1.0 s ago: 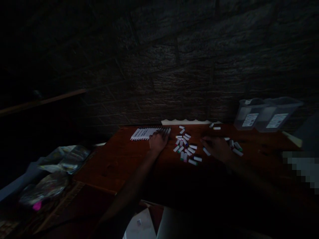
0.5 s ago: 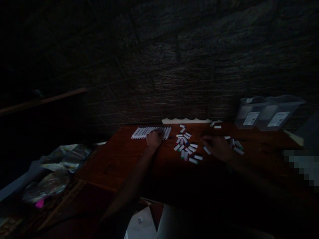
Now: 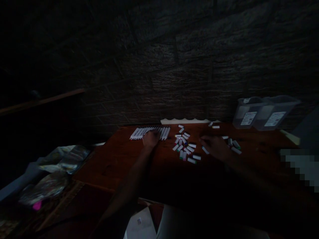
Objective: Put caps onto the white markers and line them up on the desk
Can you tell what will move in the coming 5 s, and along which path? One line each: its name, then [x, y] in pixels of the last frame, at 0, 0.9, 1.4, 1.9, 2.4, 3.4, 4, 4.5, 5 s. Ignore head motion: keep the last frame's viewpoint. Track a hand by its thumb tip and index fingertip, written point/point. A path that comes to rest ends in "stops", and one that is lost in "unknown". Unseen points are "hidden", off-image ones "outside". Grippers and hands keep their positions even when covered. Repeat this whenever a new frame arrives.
pile of white marker caps: [184, 146] [184, 146] [190, 147] [200, 143] [201, 139] [198, 134] stops
left hand: [160, 132]/[159, 133] [173, 133]/[174, 134] [193, 164]/[192, 137] [196, 146]/[187, 127] [194, 143]/[190, 128] [194, 141]/[190, 124] [189, 143]/[187, 136] [191, 149]/[184, 146] [193, 144]/[188, 145]
right hand: [202, 140]/[199, 141] [202, 137]/[200, 137] [221, 168]/[226, 141] [204, 131]/[205, 122] [207, 133]/[204, 127] [205, 147]/[205, 130] [211, 141]/[205, 137] [213, 139]/[207, 135] [209, 142]/[206, 142]

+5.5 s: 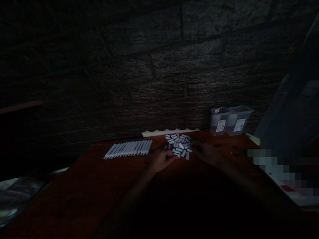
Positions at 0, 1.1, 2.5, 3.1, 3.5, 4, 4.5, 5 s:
white marker: [150, 147] [150, 147] [150, 145] [156, 144] [165, 137] [169, 143] [170, 152] [170, 149]
left hand: [178, 157]/[171, 161] [176, 157]/[174, 159] [164, 144]/[163, 147] [156, 145]/[156, 147] [163, 140]/[164, 137] [168, 145]/[171, 141] [171, 149]/[174, 147] [171, 144]/[175, 146]
right hand: [192, 148]/[190, 147] [190, 159]/[187, 157] [190, 154]/[186, 151] stops

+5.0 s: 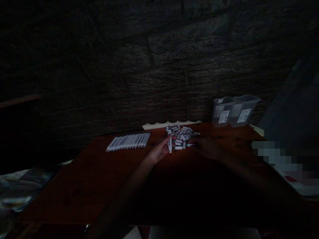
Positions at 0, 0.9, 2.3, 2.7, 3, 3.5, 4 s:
white marker: [170, 142] [169, 143] [179, 141] [173, 138] [177, 141] [177, 142] [174, 143]
left hand: [171, 137]/[175, 139] [170, 136]/[175, 138] [181, 144]/[182, 138] [177, 142]/[180, 138] [177, 144]/[179, 140] [178, 146]/[179, 141] [174, 142]/[177, 137]
right hand: [192, 147]/[187, 145] [191, 147]/[187, 146] [191, 136]/[190, 139] [187, 143]/[184, 141] [181, 156]/[178, 151] [181, 158]/[176, 153] [181, 158]/[179, 155]

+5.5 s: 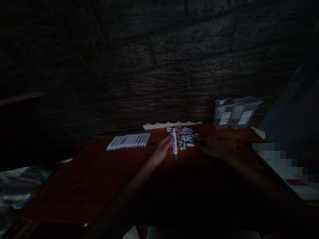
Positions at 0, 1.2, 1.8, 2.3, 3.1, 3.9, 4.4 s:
white marker: [175, 143] [171, 146] [170, 147] [168, 142] [163, 136] [169, 147] [169, 149]
left hand: [174, 138]/[180, 133] [170, 141]/[177, 138] [169, 144]/[174, 145] [166, 134]/[173, 135] [161, 131]/[167, 129] [167, 149]/[172, 144] [168, 151]/[172, 147]

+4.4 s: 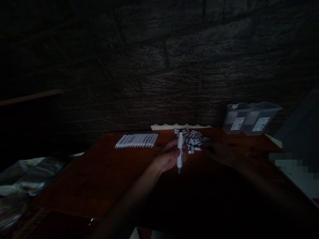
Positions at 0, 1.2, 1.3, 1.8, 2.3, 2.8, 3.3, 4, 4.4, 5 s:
white marker: [180, 151] [182, 153] [182, 153] [184, 156] [185, 155] [181, 146] [176, 136] [173, 139] [172, 129] [174, 145]
left hand: [179, 153]/[182, 149] [179, 150]/[187, 148] [179, 151]/[186, 148] [180, 156]/[186, 153] [182, 154]/[188, 151] [179, 140]/[182, 139] [170, 132]/[174, 129] [166, 129]/[166, 135] [169, 128]/[169, 129] [169, 129]/[175, 139]

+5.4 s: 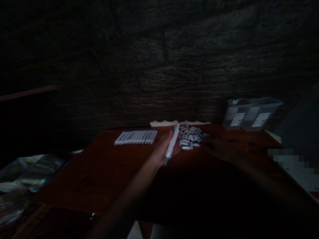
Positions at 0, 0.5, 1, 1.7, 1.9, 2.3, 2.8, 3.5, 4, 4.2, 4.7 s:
white marker: [172, 143] [176, 147] [173, 133] [183, 145] [183, 146] [185, 144] [186, 148] [190, 151] [186, 153] [187, 155] [188, 157]
white cap with purple end: hidden hidden hidden hidden hidden hidden hidden [208, 132] [202, 136] [200, 136] [199, 137]
left hand: [173, 129]/[180, 138] [175, 140]/[181, 143] [169, 124]/[173, 127] [187, 136]/[186, 138] [186, 136]/[185, 138] [187, 137]/[187, 139] [188, 139]/[188, 141] [188, 143]/[192, 139] [188, 143]/[192, 143] [188, 143]/[192, 143] [189, 144]/[194, 146]
right hand: [202, 144]/[200, 146] [202, 145]/[203, 146] [197, 137]/[195, 132] [199, 136]/[197, 133] [199, 137]/[196, 131] [199, 140]/[197, 135] [199, 138]/[198, 137] [205, 137]/[203, 124] [203, 141]/[202, 133] [202, 142]/[200, 135] [202, 144]/[200, 135]

